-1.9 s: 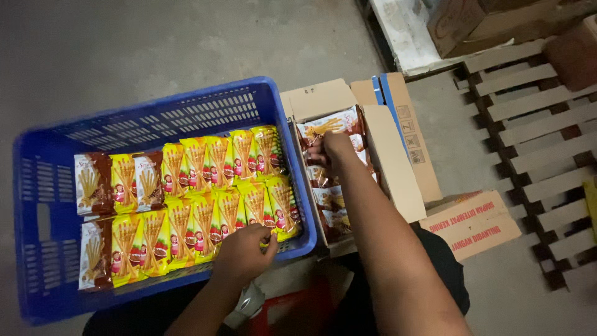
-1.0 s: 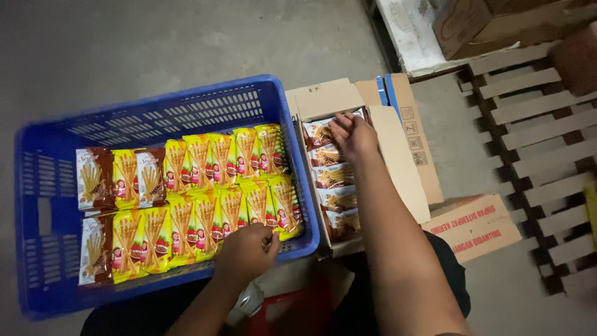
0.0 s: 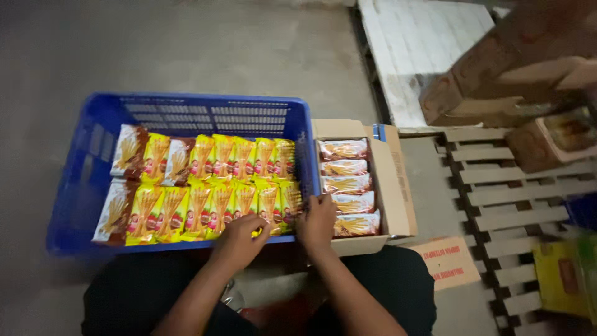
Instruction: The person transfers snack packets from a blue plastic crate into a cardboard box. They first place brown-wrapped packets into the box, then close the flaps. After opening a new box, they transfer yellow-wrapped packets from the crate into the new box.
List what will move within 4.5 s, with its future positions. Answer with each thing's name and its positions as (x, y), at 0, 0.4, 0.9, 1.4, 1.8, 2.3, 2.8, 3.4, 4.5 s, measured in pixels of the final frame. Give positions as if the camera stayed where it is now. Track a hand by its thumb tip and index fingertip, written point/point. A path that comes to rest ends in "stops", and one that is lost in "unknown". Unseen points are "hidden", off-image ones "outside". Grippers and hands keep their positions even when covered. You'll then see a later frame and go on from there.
brown and white snack packet: (116, 212) (116, 212) (116, 192) (130, 193) (182, 204) (293, 241) (382, 198) (354, 164) (352, 165)
left hand: (269, 231)/(268, 236) (149, 217)/(153, 218) (117, 218)/(123, 221) (118, 210)/(120, 205) (168, 215)/(165, 208) (280, 243)/(277, 238) (294, 223)/(288, 225) stops
right hand: (307, 219)/(309, 212) (319, 216)/(322, 206) (313, 202)/(318, 196) (321, 199)/(323, 193) (320, 207)/(321, 197) (311, 245)/(310, 251) (389, 207)/(386, 215) (351, 168)/(354, 179) (347, 172)/(340, 180)

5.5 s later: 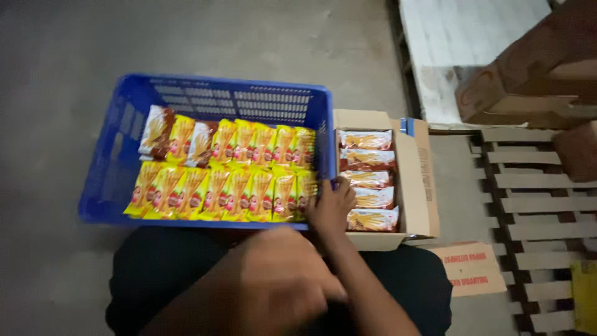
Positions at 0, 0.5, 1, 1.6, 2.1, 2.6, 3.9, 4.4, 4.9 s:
brown and white snack packet: (157, 132) (157, 132) (157, 132) (157, 132) (148, 127) (154, 134) (375, 210) (365, 184) (367, 181)
right hand: (315, 204)/(325, 190) (317, 204)/(327, 193) (328, 206)/(341, 193) (333, 214)/(329, 205) unknown

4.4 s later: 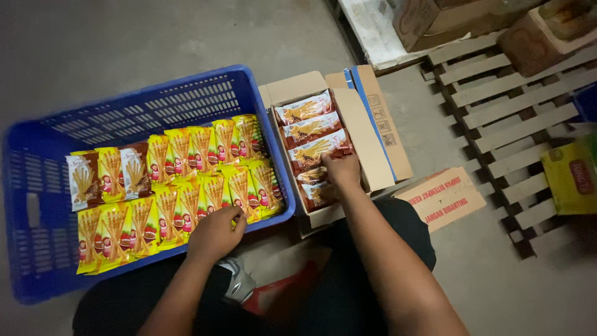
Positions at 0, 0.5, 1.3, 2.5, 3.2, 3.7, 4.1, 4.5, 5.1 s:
brown and white snack packet: (135, 171) (135, 171) (135, 171) (134, 170) (117, 168) (188, 177) (271, 205) (340, 210) (327, 164)
left hand: (245, 221)/(241, 227) (246, 219)/(244, 222) (245, 220)/(242, 226) (123, 191)/(124, 197) (99, 183)/(95, 187) (137, 207)/(148, 204) (230, 225)/(234, 223) (274, 229)/(274, 222) (261, 217)/(257, 215)
right hand: (321, 164)/(329, 166) (304, 165)/(302, 178) (331, 155)/(321, 160) (267, 208)/(270, 208) (290, 203)/(283, 202) (264, 206)/(265, 205) (295, 214)/(296, 212) (350, 216)/(352, 226) (334, 172)/(361, 173)

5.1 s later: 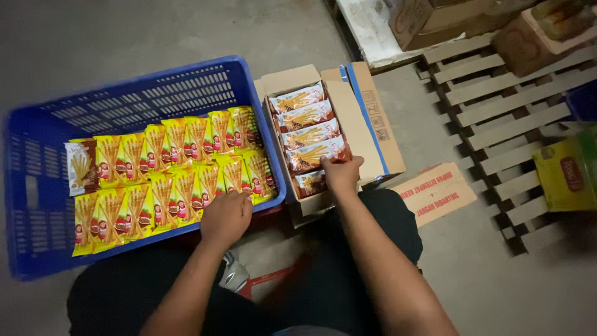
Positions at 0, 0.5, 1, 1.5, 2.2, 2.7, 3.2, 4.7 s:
brown and white snack packet: (81, 167) (81, 167) (81, 167) (81, 167) (81, 167) (83, 158) (79, 160) (332, 187)
left hand: (250, 202)/(248, 201) (250, 201)/(248, 202) (249, 202)/(247, 202) (231, 205)/(234, 211) (114, 195)/(92, 189) (89, 183)/(82, 189) (85, 187)/(76, 183) (285, 231)/(275, 207)
right hand: (323, 162)/(350, 163) (314, 162)/(326, 172) (314, 165)/(319, 174) (268, 172)/(273, 171) (248, 187)/(250, 180) unknown

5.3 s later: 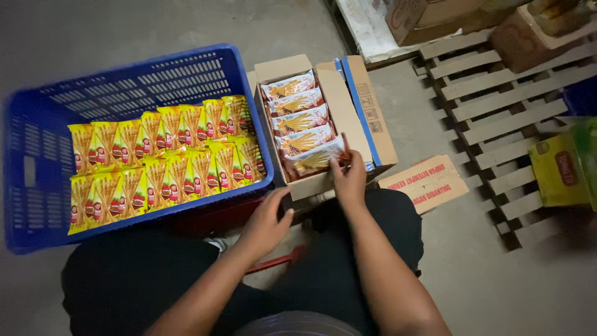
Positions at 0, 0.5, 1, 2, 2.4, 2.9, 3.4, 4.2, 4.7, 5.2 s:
left hand: (292, 213)/(291, 191) (313, 192)/(307, 165) (320, 188)/(308, 163) (307, 194)/(291, 170) (310, 196)/(311, 173) (296, 86)/(288, 68) (279, 63)/(258, 60) (309, 119)/(286, 97) (325, 171)/(304, 147) (307, 185)/(293, 157)
right hand: (333, 162)/(344, 158) (328, 170)/(337, 145) (324, 166)/(334, 148) (349, 169)/(353, 157) (316, 185)/(313, 157) (310, 193)/(309, 155) unknown

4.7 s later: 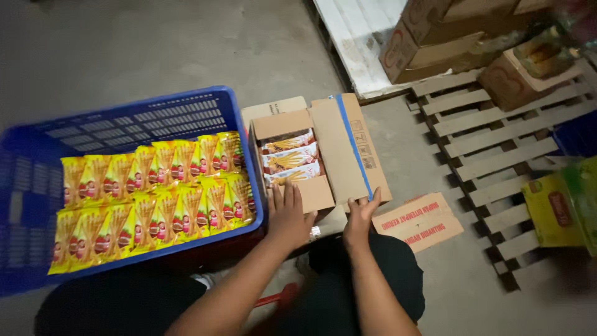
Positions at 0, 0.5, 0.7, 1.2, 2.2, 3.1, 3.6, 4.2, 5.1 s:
cardboard box with red lettering: (295, 165) (291, 167) (293, 166) (311, 157) (294, 159) (304, 159) (310, 162) (371, 121) (368, 127)
left hand: (317, 215)/(297, 190) (298, 229)/(285, 200) (300, 230)/(289, 201) (307, 198)/(279, 188) (296, 206)/(284, 174) (300, 191)/(294, 170) (301, 183)/(286, 170) (359, 159)/(354, 136) (366, 170)/(362, 154)
right hand: (348, 204)/(377, 193) (310, 213)/(305, 201) (311, 208)/(312, 198) (344, 203)/(351, 176) (314, 207)/(324, 181) (317, 191)/(334, 184) (317, 184)/(334, 175) (386, 145)/(399, 136) (393, 146)/(397, 136)

